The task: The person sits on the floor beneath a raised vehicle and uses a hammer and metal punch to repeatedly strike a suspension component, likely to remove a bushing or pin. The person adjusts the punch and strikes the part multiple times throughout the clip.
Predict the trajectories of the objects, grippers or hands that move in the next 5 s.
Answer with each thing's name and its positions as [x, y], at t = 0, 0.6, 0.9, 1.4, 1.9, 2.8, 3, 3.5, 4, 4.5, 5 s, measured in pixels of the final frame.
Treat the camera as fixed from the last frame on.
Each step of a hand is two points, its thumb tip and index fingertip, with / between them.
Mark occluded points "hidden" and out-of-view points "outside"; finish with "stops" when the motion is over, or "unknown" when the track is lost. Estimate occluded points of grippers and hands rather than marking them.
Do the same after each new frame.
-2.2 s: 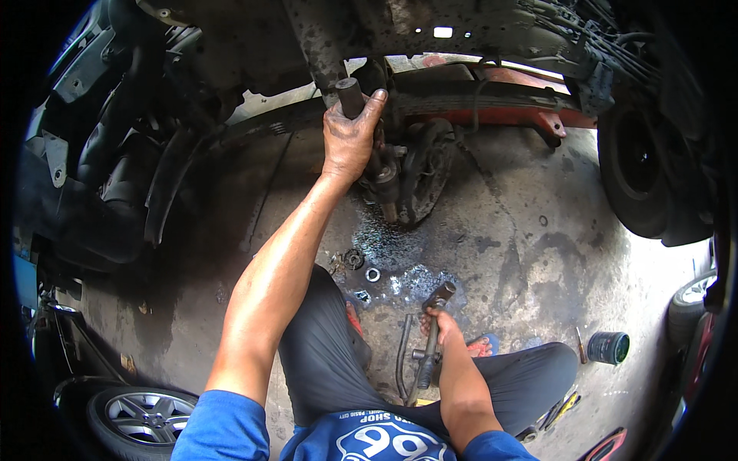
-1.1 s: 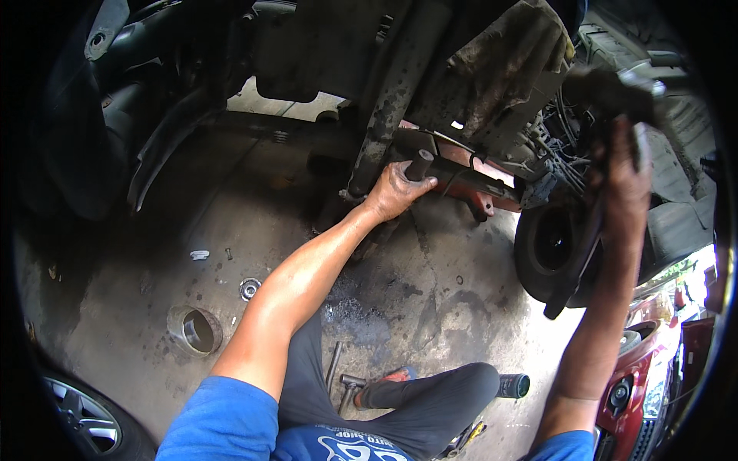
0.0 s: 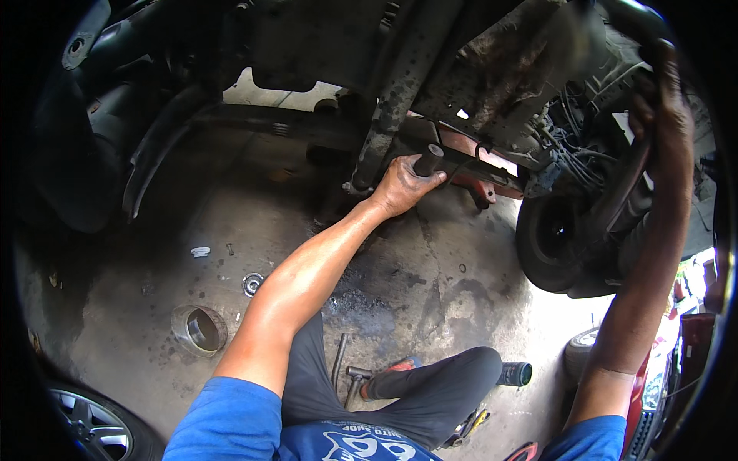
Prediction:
short sledgehammer with metal handle: [638, 32] [649, 66] [533, 118] [631, 118] [574, 75] [631, 157] [599, 140] [499, 122] [488, 113] [549, 292] [647, 185]
cylindrical metal punch: [428, 163] [434, 167] [434, 164] [421, 158] [438, 173] [416, 161] [423, 166] [415, 157] [420, 153] [405, 143] [421, 162]
left hand: [444, 178]/[431, 174] [446, 183]/[440, 176] [446, 177]/[433, 177] [441, 174]/[424, 179] [450, 186]/[440, 180] [439, 173]/[420, 178] [443, 181]/[426, 180] [436, 170]/[431, 159] [438, 175]/[427, 167] [430, 153]/[416, 162] [441, 175]/[426, 180]
right hand: [650, 56]/[631, 66] [605, 49]/[606, 61] [534, 135]/[535, 125] [628, 124]/[620, 154] [564, 87]/[571, 98] [635, 177]/[613, 201] [609, 159]/[592, 187] [496, 143]/[506, 143] [499, 150]/[524, 143] [534, 304]/[540, 304] [641, 199]/[631, 190]

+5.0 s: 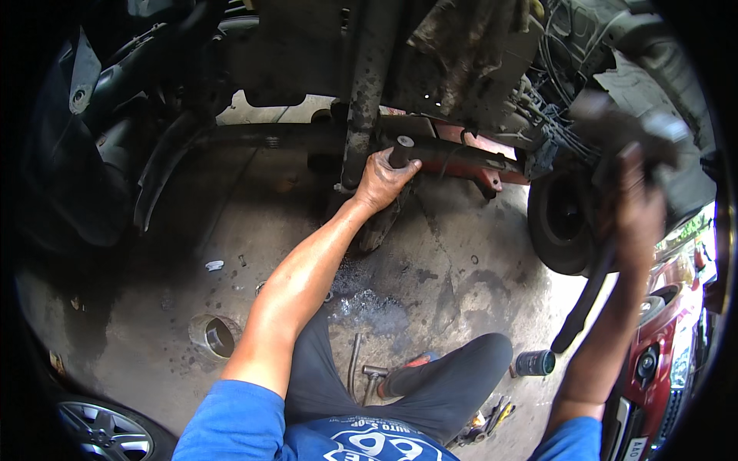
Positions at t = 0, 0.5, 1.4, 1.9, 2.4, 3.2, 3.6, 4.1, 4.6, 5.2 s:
short sledgehammer with metal handle: [628, 133] [486, 130] [605, 8] [541, 283] [449, 342] [463, 249] [538, 73] [448, 104] [595, 146] [625, 23]
cylindrical metal punch: [400, 153] [385, 142] [410, 157] [362, 118] [372, 145] [401, 152] [404, 152] [409, 155] [378, 139] [402, 153]
left hand: [421, 163]/[408, 170] [404, 144]/[393, 145] [424, 164]/[413, 165] [390, 121]/[379, 130] [398, 150]/[386, 160] [423, 162]/[410, 167] [423, 164]/[410, 160] [427, 164]/[421, 156] [403, 143]/[394, 156] [420, 166]/[411, 166]
right hand: [622, 146]/[614, 144] [488, 165]/[517, 142] [549, 35]/[569, 40] [525, 298]/[521, 317] [438, 360]/[450, 356] [466, 269]/[460, 281] [548, 108]/[536, 135] [439, 129]/[460, 136] [596, 173]/[584, 192] [639, 60]/[631, 98]

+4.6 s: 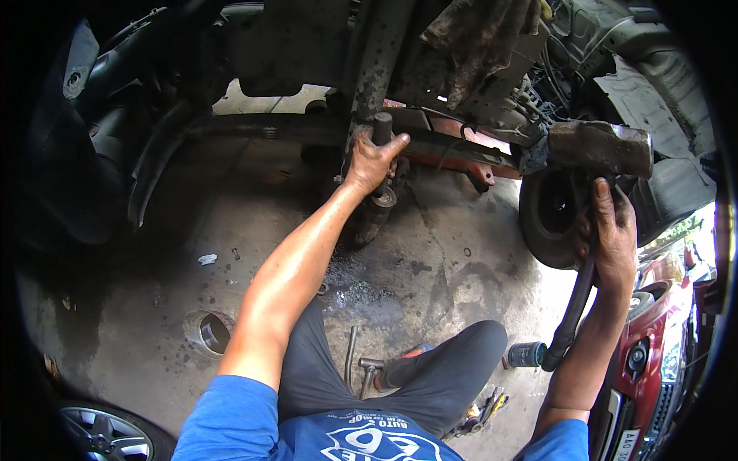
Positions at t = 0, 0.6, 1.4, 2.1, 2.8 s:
short sledgehammer with metal handle: [600, 150] [639, 41] [474, 185] [380, 336] [370, 331]
cylindrical metal punch: [382, 131] [405, 146] [376, 133] [340, 306] hidden
left hand: [408, 137]/[397, 149] [423, 160]/[414, 159] [398, 142]/[386, 152] [338, 317]/[332, 308] [331, 341]/[328, 328]
right hand: [600, 175]/[586, 192] [649, 77]/[637, 109] [476, 210]/[492, 215] [371, 334]/[369, 334] [367, 334]/[364, 334]

